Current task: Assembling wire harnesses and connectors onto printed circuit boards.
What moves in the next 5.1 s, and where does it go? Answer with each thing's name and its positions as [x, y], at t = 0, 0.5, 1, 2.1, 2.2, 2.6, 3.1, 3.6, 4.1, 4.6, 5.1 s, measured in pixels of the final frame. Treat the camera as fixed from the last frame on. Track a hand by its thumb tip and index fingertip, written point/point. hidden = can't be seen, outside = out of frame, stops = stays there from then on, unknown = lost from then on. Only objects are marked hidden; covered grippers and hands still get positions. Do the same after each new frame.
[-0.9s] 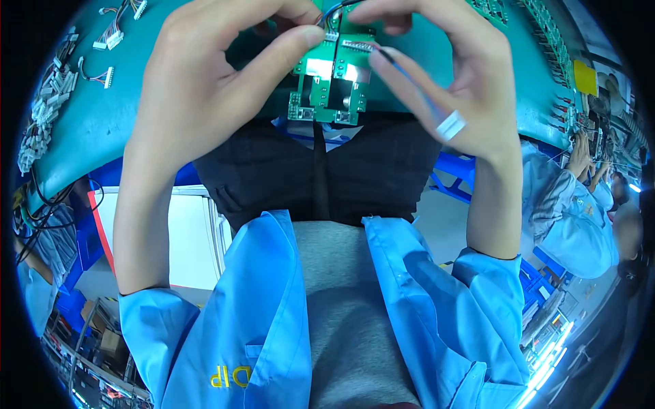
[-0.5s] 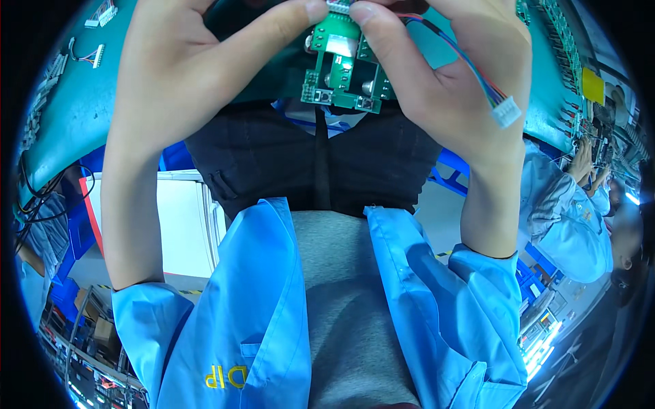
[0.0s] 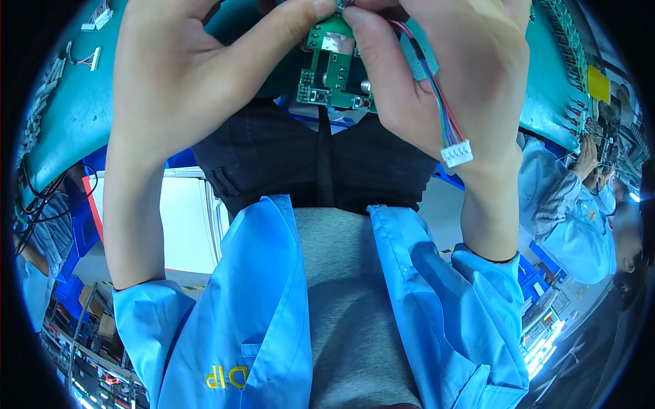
small green circuit board with wire harnesses: [340, 56] [345, 53] [350, 34] [376, 63] [373, 66] [411, 56] [393, 90] [359, 42] [327, 5] [443, 19] [548, 88]
left hand: [297, 8]/outside [270, 32]/[288, 20] [329, 120]/[307, 78] [366, 158]/[330, 127] [363, 156]/[327, 122] [342, 57]/[307, 25] [363, 52]/[352, 33] outside outside [393, 21]/outside outside
right hand: [377, 30]/[367, 23] [352, 37]/[355, 14] [358, 20]/outside [399, 89]/[392, 63] [394, 80]/[386, 53] [458, 32]/[479, 6] [410, 38]/[422, 29] [360, 13]/outside outside [460, 40]/[476, 10] [542, 102]/[550, 102]

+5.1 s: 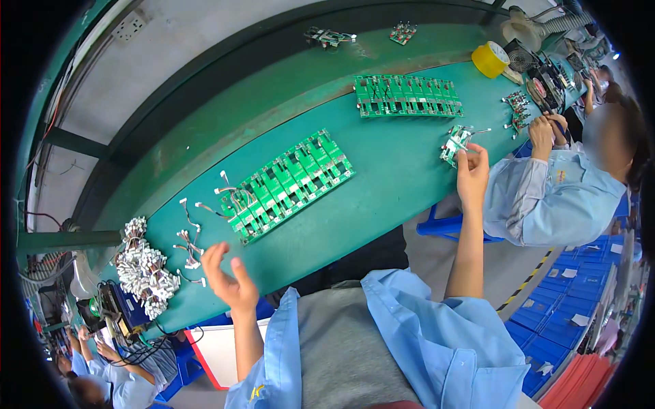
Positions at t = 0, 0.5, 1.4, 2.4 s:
small green circuit board with wire harnesses: [456, 145] [441, 151] stops
small green circuit board without wires: [403, 33] [384, 32] [382, 59] [340, 198]
long green circuit board panel with wires: [288, 185] [288, 185] [286, 188] [285, 155]
left hand: [239, 261]/[228, 244] [237, 277]/[217, 264] [297, 218]/[288, 194] [211, 260]/[197, 250]
right hand: [463, 158]/[470, 148] [393, 41]/[395, 36] [401, 43]/[391, 49] [356, 182]/[353, 168]

